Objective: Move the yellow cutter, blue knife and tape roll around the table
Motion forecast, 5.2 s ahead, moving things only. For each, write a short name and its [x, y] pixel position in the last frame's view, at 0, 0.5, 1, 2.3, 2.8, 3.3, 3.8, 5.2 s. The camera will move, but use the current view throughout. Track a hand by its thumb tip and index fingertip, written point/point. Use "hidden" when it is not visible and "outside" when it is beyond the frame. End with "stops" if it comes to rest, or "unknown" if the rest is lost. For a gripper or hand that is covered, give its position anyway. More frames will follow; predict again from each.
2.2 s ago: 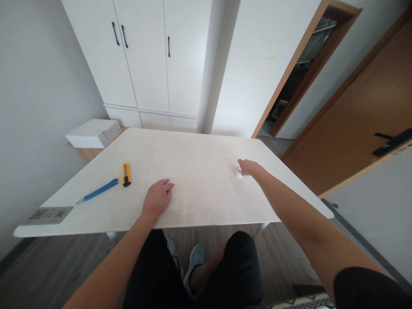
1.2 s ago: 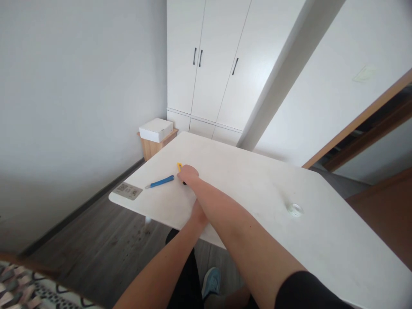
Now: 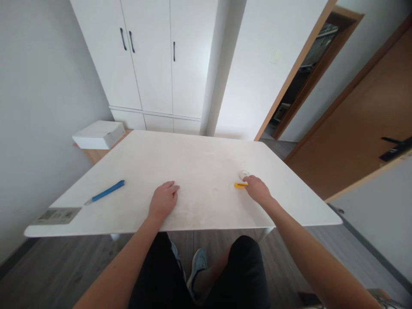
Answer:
blue utility knife: [106, 192] [106, 192] [109, 184] [255, 194] stops
right hand: [247, 185]/[242, 182] [144, 186]/[140, 187] [119, 183]/[117, 187] [224, 195]/[221, 190] [205, 200]/[209, 186] stops

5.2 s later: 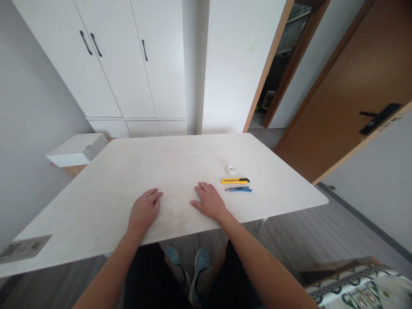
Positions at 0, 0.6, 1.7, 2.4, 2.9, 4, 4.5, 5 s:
yellow cutter with black end: [235, 181] [235, 181] [238, 182] [233, 163] [222, 166] hidden hidden [87, 219]
blue utility knife: [239, 189] [236, 190] [241, 185] [235, 164] [224, 165] [84, 198] [92, 197] [63, 198]
right hand: [192, 202]/[194, 188] [239, 190]/[233, 187] [242, 185]/[240, 182] [230, 172]/[233, 160] [224, 173]/[223, 162] [94, 206]/[96, 197] [96, 207]/[103, 196] [79, 207]/[84, 194]

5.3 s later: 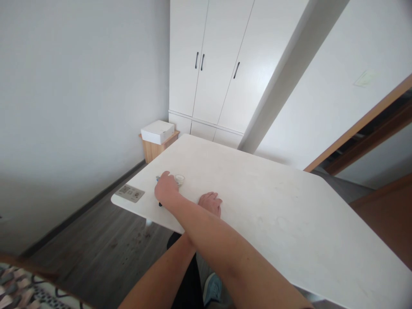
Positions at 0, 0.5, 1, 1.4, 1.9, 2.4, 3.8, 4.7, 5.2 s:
right hand: [160, 186]/[163, 176] [232, 193]/[230, 190] [283, 237]/[284, 224] stops

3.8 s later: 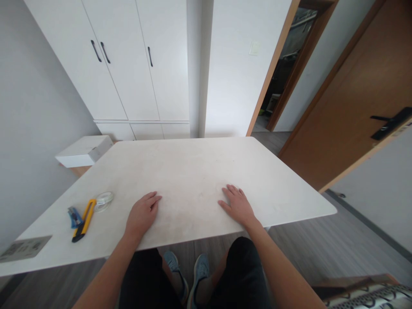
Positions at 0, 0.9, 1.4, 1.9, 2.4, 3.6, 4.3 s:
clear tape roll: [104, 200] [104, 200] [98, 201] [96, 209] hidden [192, 192] [196, 192]
right hand: [220, 201]/[223, 189] [138, 194]/[135, 189] [103, 207]/[96, 199] [98, 212]/[91, 207] [111, 203]/[107, 199] [196, 197]/[190, 193] [220, 205]/[216, 190]

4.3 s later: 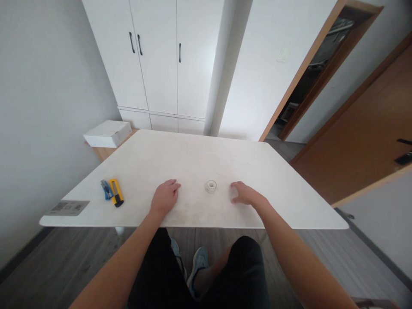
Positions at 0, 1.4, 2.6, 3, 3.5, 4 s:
yellow cutter with black end: [117, 192] [117, 192] [109, 184] [140, 175] [255, 190] [256, 191]
clear tape roll: [210, 186] [254, 178] [258, 179] stops
right hand: [233, 202]/[230, 187] [256, 183]/[251, 176] [109, 200]/[117, 188] [147, 183]/[149, 179] [267, 193]/[259, 189] [262, 190]/[256, 185]

